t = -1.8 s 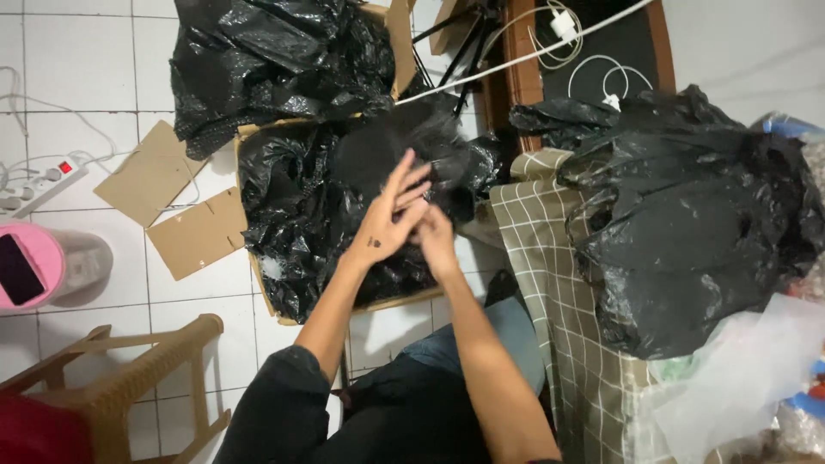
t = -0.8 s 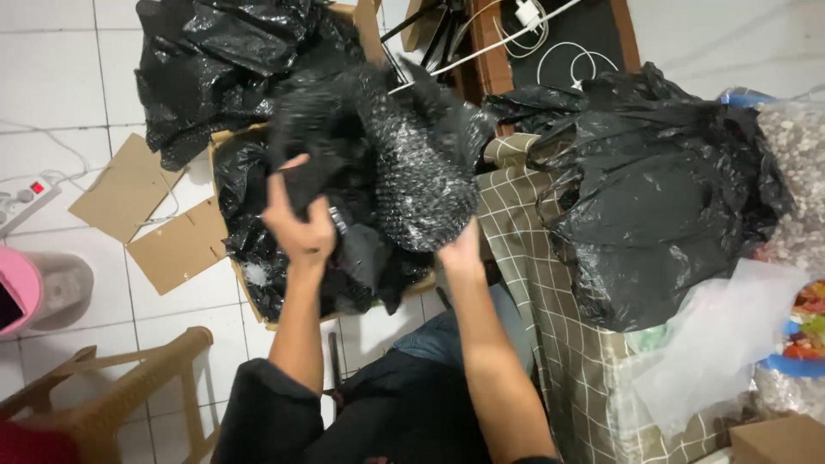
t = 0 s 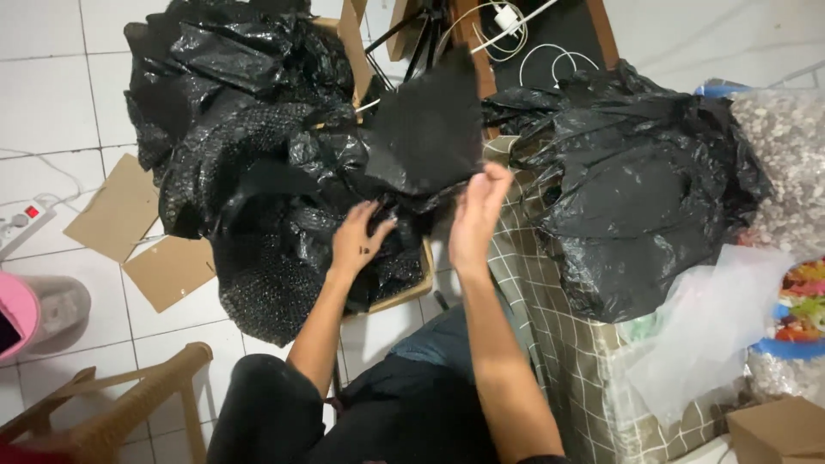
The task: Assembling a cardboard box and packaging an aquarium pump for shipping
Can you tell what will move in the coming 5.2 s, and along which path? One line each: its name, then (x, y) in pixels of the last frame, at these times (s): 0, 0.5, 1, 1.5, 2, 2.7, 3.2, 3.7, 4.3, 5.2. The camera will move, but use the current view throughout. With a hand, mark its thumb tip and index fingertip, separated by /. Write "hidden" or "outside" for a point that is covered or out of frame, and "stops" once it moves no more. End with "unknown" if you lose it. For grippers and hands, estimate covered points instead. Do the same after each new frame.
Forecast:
black bubble wrap sheet: (423, 135) (484, 116) (584, 198) (748, 210) outside outside stops
small brown cardboard box: (781, 432) (781, 432) (781, 432) (781, 432) (781, 432) (738, 375) (737, 373) (745, 374) (748, 381) (748, 385)
large crumpled black bubble wrap: (264, 219) (286, 200) (472, 265) stops
left hand: (394, 223)/(377, 204) (353, 205)/(358, 210) (419, 160)/(426, 146) (652, 249)/(680, 210) outside outside outside outside outside outside
right hand: (480, 177)/(485, 168) (566, 181)/(559, 174) (734, 263)/(728, 246) outside outside outside outside outside outside outside

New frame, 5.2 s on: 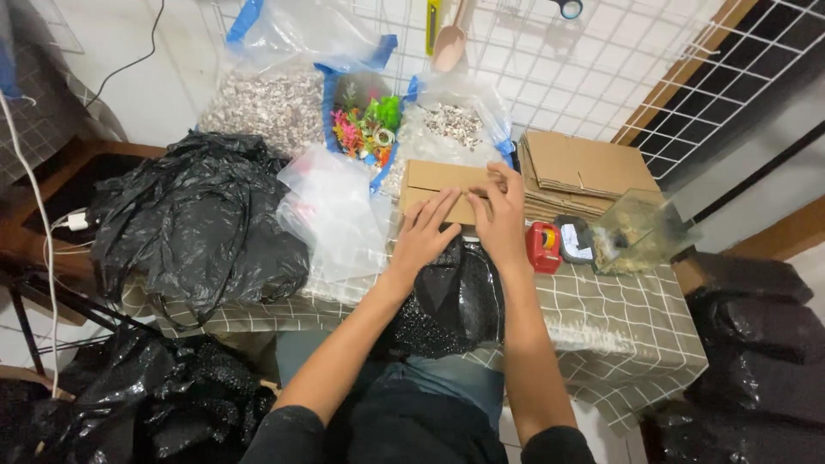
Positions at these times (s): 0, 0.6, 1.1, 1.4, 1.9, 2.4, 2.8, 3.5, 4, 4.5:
small brown cardboard box: (451, 195) (459, 195) (458, 195) (457, 194) (463, 193) (470, 196) (465, 202) stops
left hand: (464, 218)/(452, 229) (466, 220)/(451, 230) (465, 218)/(451, 229) (462, 219)/(451, 228) (455, 235)/(465, 197) (452, 237)/(463, 189) (452, 232)/(460, 194) (445, 242)/(459, 200) stops
right hand: (468, 194)/(473, 190) (471, 199)/(473, 197) (502, 184)/(499, 185) (474, 190)/(480, 194) (475, 195)/(476, 196) (484, 190)/(485, 192) (490, 197)/(490, 199) (474, 205)/(476, 203) (482, 201)/(481, 201) (493, 198)/(493, 199)

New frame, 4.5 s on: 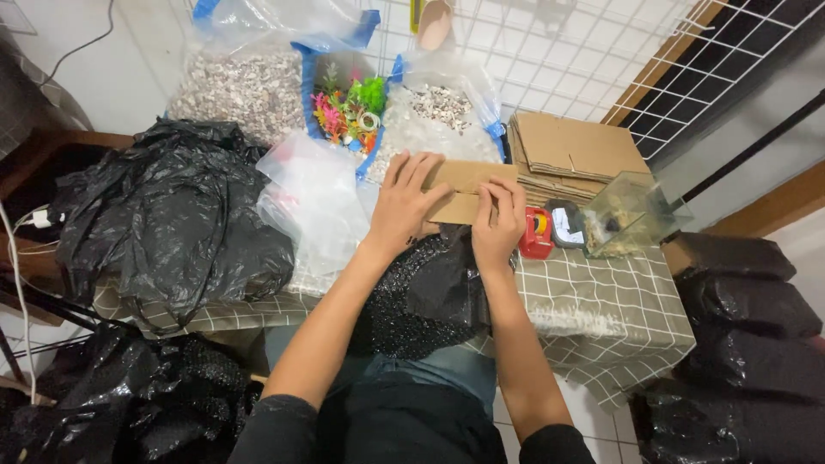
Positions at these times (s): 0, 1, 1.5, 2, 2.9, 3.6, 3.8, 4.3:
left hand: (435, 230)/(446, 190) (433, 235)/(447, 192) (434, 235)/(448, 194) (431, 227)/(453, 207) (470, 196)/(466, 185) (465, 190)/(459, 185) (465, 190)/(457, 180) (468, 194)/(454, 191)
right hand: (483, 185)/(484, 186) (465, 192)/(471, 194) (469, 193)/(472, 194) (471, 194)/(473, 194) stops

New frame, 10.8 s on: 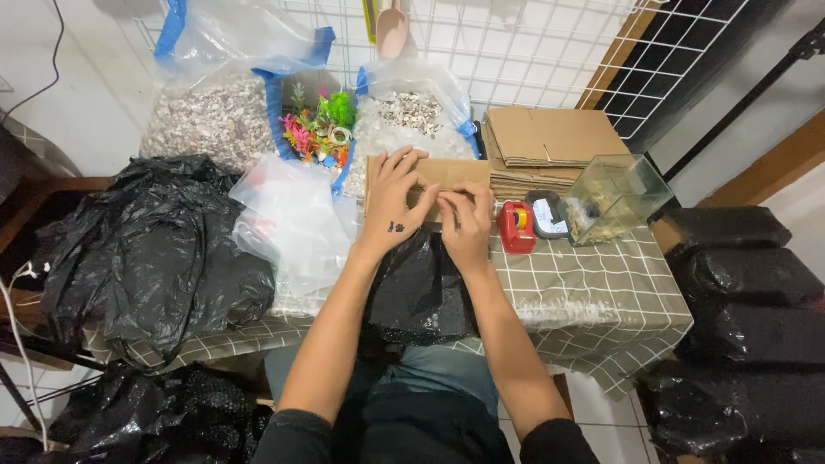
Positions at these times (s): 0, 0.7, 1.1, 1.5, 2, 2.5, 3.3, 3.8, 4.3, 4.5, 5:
left hand: (442, 188)/(429, 194) (439, 187)/(437, 190) (441, 226)/(436, 169) (439, 226)/(428, 190) (436, 219)/(426, 196) (435, 215)/(424, 195) (435, 218)/(425, 188) (446, 302)/(427, 265) (426, 263)/(423, 257) (426, 247)/(418, 239) (425, 235)/(418, 231)
right hand: (441, 195)/(443, 194) (447, 188)/(451, 190) (462, 188)/(463, 192) (447, 193)/(451, 199) (442, 190)/(448, 198) (440, 191)/(453, 198) (441, 200)/(440, 183) (448, 199)/(466, 176) (443, 176)/(491, 149) (454, 170)/(486, 149) (451, 175)/(480, 153)

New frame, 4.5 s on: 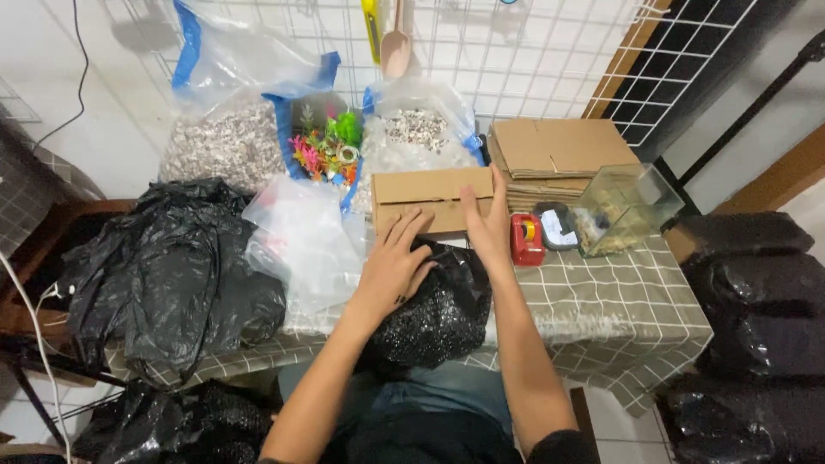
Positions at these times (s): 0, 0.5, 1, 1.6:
small brown cardboard box: (434, 202) (433, 208) (433, 205) (476, 201)
left hand: (435, 262)/(427, 254) (434, 251)/(427, 246) (432, 248)/(425, 242) (426, 234)/(423, 226)
right hand: (461, 186)/(493, 164) (458, 191)/(487, 168) (442, 210)/(489, 167) (497, 191)/(538, 174)

